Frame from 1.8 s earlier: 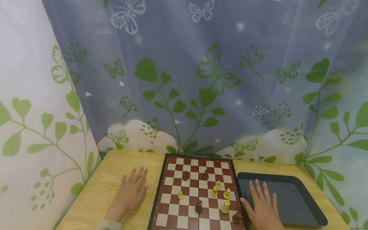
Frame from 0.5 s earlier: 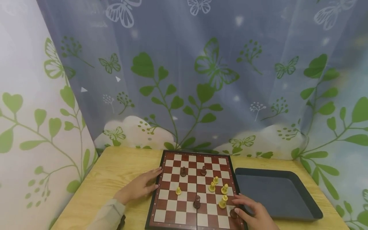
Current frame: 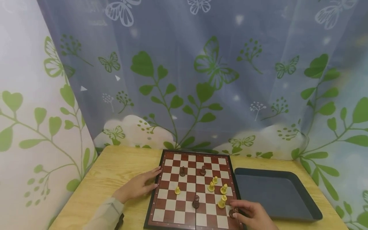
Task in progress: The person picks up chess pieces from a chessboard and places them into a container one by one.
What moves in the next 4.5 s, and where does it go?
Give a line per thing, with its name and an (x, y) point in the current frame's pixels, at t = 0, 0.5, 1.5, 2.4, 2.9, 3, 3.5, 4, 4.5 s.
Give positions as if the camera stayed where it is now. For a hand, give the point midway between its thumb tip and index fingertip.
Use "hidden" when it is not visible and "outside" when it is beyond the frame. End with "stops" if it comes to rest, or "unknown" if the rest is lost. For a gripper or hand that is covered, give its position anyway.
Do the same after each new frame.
small dark brown chess piece: (233, 213) (233, 212) (234, 207) (234, 202) (237, 199) (238, 197) (243, 189) (250, 183) (251, 186)
right hand: (229, 204) (229, 205) (231, 199) (232, 195) (235, 191) (236, 190) (240, 182) (248, 177) (248, 180)

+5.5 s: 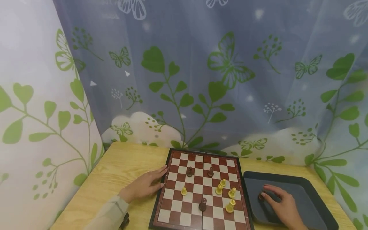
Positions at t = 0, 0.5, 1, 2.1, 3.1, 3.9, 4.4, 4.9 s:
tall yellow chess piece: (231, 206) (231, 206) (231, 206) (230, 206) (229, 207) (238, 196) (253, 196) (261, 194)
right hand: (257, 185) (252, 184) (234, 190) (228, 199) (226, 200) (235, 189) (249, 189) (256, 186)

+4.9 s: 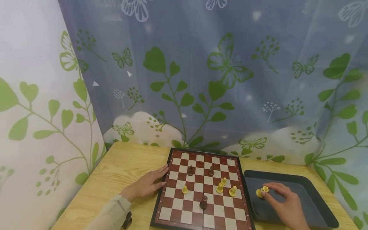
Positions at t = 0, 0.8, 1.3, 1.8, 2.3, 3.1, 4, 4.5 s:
tall yellow chess piece: (262, 192) (272, 191) stops
right hand: (257, 184) (269, 182) (271, 182) (270, 183) (270, 184) (268, 179) (242, 180) (232, 181)

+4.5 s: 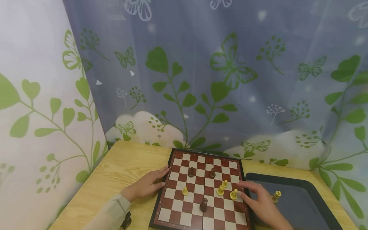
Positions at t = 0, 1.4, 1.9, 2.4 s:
yellow chess bishop: (234, 194) (234, 195) (240, 190) (251, 197)
right hand: (234, 184) (231, 189) (237, 185) (248, 189)

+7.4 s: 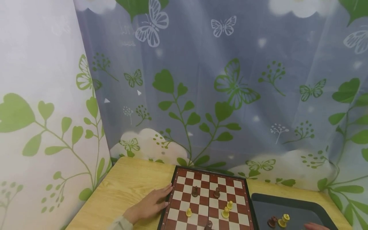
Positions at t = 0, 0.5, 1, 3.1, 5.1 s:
tall dark brown chess piece: (209, 226) (209, 226) (209, 226) (208, 225) (277, 222)

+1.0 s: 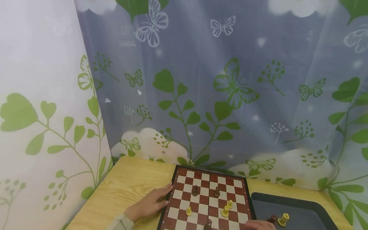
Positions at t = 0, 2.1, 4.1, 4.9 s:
tall dark brown chess piece: (208, 225) (208, 224) (276, 220) (277, 221)
right hand: (241, 224) (206, 216) (268, 214) (274, 215)

